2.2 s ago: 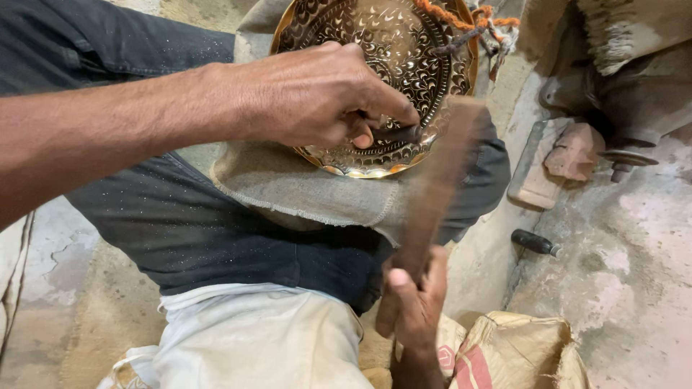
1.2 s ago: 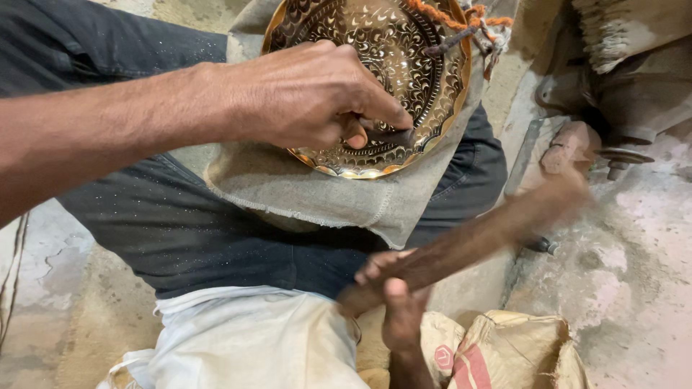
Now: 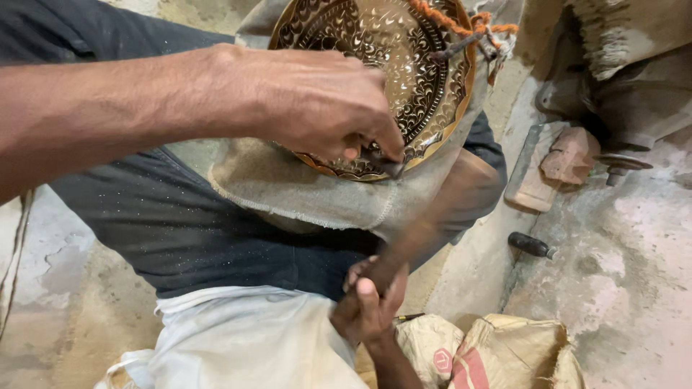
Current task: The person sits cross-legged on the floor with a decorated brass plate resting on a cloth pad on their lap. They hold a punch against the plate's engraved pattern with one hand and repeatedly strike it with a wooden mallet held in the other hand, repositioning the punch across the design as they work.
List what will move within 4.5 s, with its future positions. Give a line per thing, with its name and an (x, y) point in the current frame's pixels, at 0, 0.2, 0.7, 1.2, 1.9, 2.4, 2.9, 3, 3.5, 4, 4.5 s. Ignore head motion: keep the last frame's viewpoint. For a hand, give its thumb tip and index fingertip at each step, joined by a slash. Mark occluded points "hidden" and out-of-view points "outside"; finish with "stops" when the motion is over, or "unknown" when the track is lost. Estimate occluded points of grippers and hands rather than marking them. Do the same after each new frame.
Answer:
wooden mallet stick: (416, 240) (431, 256) (492, 239) (499, 70) (469, 20) (449, 83) (458, 62) (450, 81) (457, 72) (514, 68) (587, 91)
steel engraving punch: (381, 162) (377, 166) (359, 41) (340, 83) (339, 82) (340, 84) (339, 82) (338, 84) (332, 79) (343, 61) (392, 100)
left hand: (354, 140)/(385, 150) (357, 141)/(408, 163) (354, 91)/(380, 33) (343, 99)/(346, 58) (344, 96)/(343, 56) (344, 99)/(344, 53) (342, 99)/(344, 54) (338, 100)/(343, 52) (333, 95)/(341, 44) (358, 89)/(367, 30) (374, 116)/(404, 72)
right hand: (359, 277)/(368, 258) (358, 283)/(367, 260) (413, 289)/(407, 254) (486, 175)/(526, 112) (544, 97)/(570, 33) (551, 131)/(549, 88) (541, 112)/(563, 76) (541, 127)/(560, 86) (548, 106)/(562, 88) (495, 169)/(528, 121) (503, 154)/(549, 109)

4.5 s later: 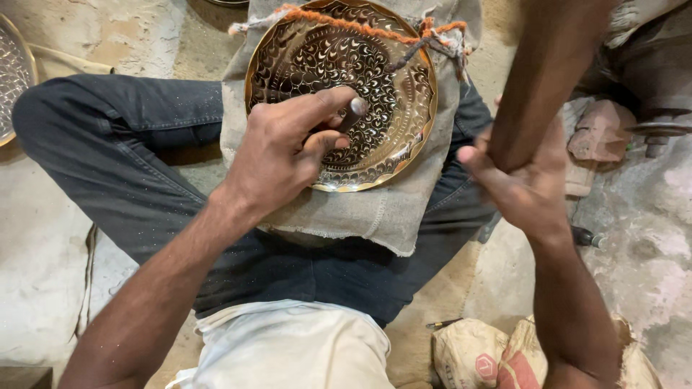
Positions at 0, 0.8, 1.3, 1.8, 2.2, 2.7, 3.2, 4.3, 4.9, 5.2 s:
wooden mallet stick: (538, 76) (417, 89) (476, 60) (395, 103) (525, 69) (475, 184) (452, 247) (427, 235) (425, 225) (452, 245)
steel engraving punch: (348, 118) (343, 116) (343, 118) (334, 114) (341, 113) (367, 144) (369, 156) (373, 144) stops
left hand: (337, 134)/(352, 92) (330, 133)/(345, 106) (336, 136)/(350, 99) (325, 134)/(347, 99) (325, 126)/(345, 89) (342, 137)/(387, 128) (346, 138)/(388, 144) (348, 141)/(388, 129) stops
right hand: (471, 148)/(509, 98) (450, 155)/(466, 101) (441, 160)/(470, 107) (437, 169)/(442, 115) (448, 152)/(476, 121) (418, 254)/(438, 216) (395, 291)/(410, 265) (390, 282)/(418, 244) (378, 279)/(394, 264) (390, 282)/(397, 265)

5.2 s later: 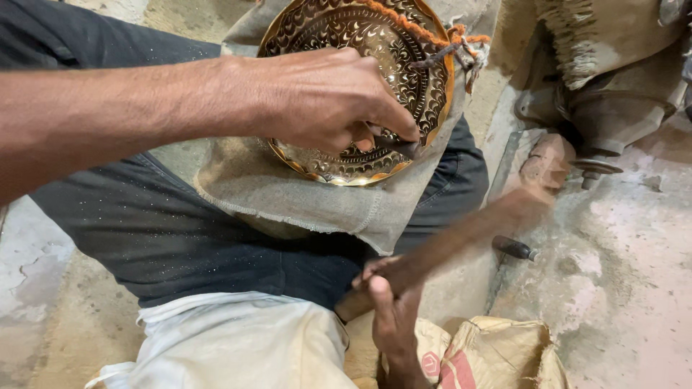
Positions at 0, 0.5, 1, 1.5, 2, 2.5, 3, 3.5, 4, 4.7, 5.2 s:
wooden mallet stick: (446, 251) (447, 255) (412, 234) (440, 258) (410, 233) (408, 234) (452, 260) (411, 233) (507, 76) (468, 79) (520, 112)
steel engraving punch: (395, 144) (379, 141) (376, 142) (371, 146) (371, 147) (376, 150) (385, 142) (383, 136) (312, 31) (374, 103) (383, 110)
left hand: (371, 134)/(415, 133) (348, 141)/(400, 127) (351, 140)/(399, 133) (350, 139)/(396, 136) (349, 137)/(400, 142) (353, 145)/(402, 143) (365, 137)/(408, 134) (358, 124)/(403, 129) (322, 74)/(323, 4) (364, 131)/(389, 85) (370, 133)/(392, 93)
right hand: (382, 283)/(387, 265) (403, 292)/(401, 265) (355, 281)/(364, 268) (378, 280)/(385, 265) (369, 278)/(378, 260) (355, 279)/(366, 262) (388, 287)/(395, 270) (379, 283)/(395, 263) (427, 155)/(463, 127) (452, 159)/(493, 120) (458, 171)/(485, 133)

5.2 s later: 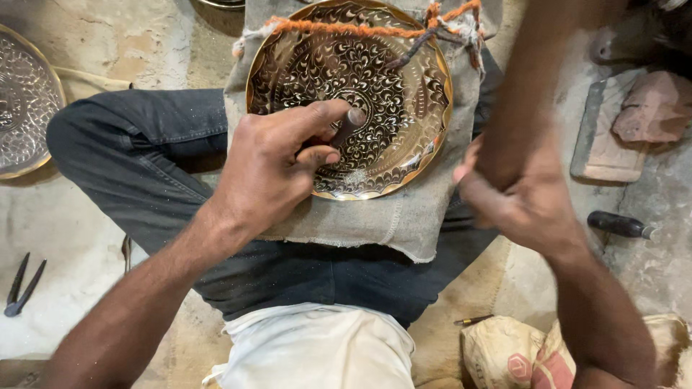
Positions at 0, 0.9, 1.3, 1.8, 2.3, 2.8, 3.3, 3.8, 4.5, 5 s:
wooden mallet stick: (530, 81) (463, 94) (431, 88) (436, 99) (375, 112) (382, 94) (439, 79) (406, 145) (439, 198) (488, 181)
steel engraving punch: (346, 128) (336, 127) (334, 124) (335, 126) (296, 136) (306, 126) (307, 124) (312, 138) (352, 151) (351, 149)
left hand: (340, 153)/(349, 108) (332, 146)/(341, 107) (323, 141)/(336, 112) (322, 142)/(332, 118) (308, 146)/(308, 107) (301, 141)/(301, 95) (302, 142)/(304, 95) (311, 150)/(318, 102) (321, 162)/(360, 129) (308, 151)/(357, 123)
right hand: (465, 167)/(492, 116) (461, 170)/(485, 125) (458, 173)/(480, 128) (463, 196)/(475, 143) (475, 182)/(471, 137) (465, 171)/(468, 118) (464, 164)/(472, 116) (471, 220)/(475, 172) (430, 280)/(443, 242) (443, 274)/(459, 244)

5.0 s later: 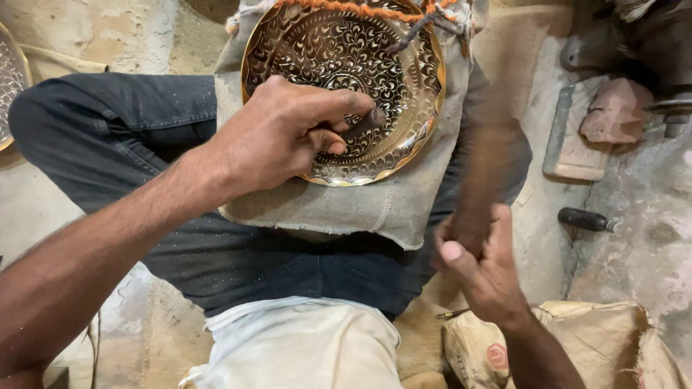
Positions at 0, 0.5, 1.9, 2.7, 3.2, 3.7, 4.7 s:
wooden mallet stick: (484, 162) (436, 177) (514, 41) (462, 161) (476, 127) (538, 76) (504, 95)
steel engraving punch: (361, 125) (361, 124) (360, 104) (386, 146) (374, 118) (372, 117) (370, 121)
left hand: (318, 127)/(369, 100) (317, 130)/(368, 103) (348, 134)/(378, 92) (349, 142)/(404, 132) (358, 126)/(390, 97) (336, 122)/(387, 90) (332, 122)/(378, 98)
right hand: (442, 251)/(456, 222) (436, 253)/(448, 222) (451, 120)/(507, 81) (436, 188)/(455, 175) (445, 171)/(468, 162) (449, 161)/(471, 148) (443, 163)/(460, 162)

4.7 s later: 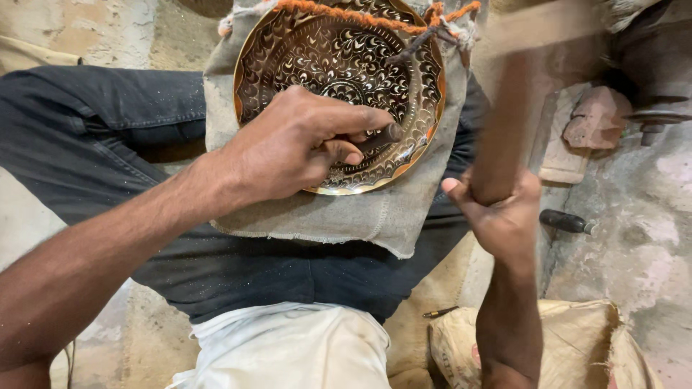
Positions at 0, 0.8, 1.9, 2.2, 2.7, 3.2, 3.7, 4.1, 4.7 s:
wooden mallet stick: (510, 113) (428, 144) (436, 113) (471, 94) (550, 90) (418, 113) (422, 115) (515, 104) (605, 80)
steel engraving punch: (377, 140) (368, 145) (379, 131) (378, 131) (379, 132) (363, 132) (362, 129) (376, 119) (380, 122)
left hand: (336, 139)/(386, 116) (355, 153)/(387, 131) (363, 149)/(386, 111) (362, 146)/(383, 112) (360, 146)/(387, 107) (360, 145)/(386, 113) (365, 138)/(377, 120) (359, 131)/(386, 104) (367, 136)/(391, 99)
right hand: (446, 180)/(463, 179) (441, 201)/(460, 187) (460, 173)/(473, 151) (467, 166)/(484, 156) (459, 171)/(477, 161) (460, 172)/(470, 159) (454, 179)/(470, 151) (463, 158)/(491, 112) (487, 143)/(559, 86)

